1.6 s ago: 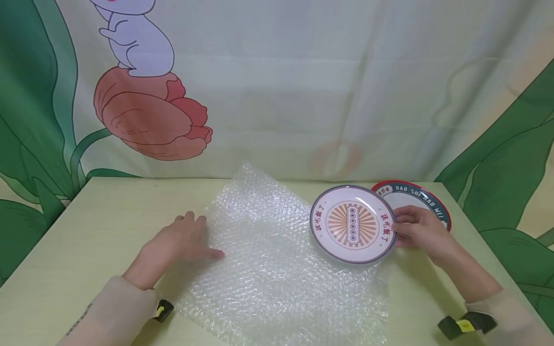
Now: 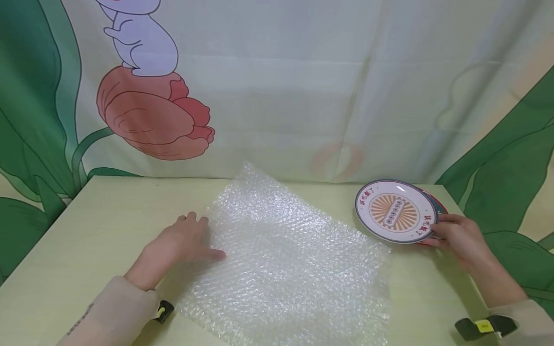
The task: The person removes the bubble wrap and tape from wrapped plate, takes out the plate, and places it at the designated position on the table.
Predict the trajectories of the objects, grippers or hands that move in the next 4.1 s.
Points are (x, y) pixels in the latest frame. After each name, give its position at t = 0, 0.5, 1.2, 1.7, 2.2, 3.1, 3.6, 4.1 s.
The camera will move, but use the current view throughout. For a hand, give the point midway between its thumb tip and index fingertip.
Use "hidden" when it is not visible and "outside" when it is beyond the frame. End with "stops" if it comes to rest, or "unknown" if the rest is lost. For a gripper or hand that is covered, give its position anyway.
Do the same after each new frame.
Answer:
white plate with orange sunburst pattern: (396, 211) (407, 211) (416, 212) (418, 212) (418, 213) (413, 213) (412, 214) hidden
right hand: (411, 215) (417, 217) (426, 219) (427, 220) stops

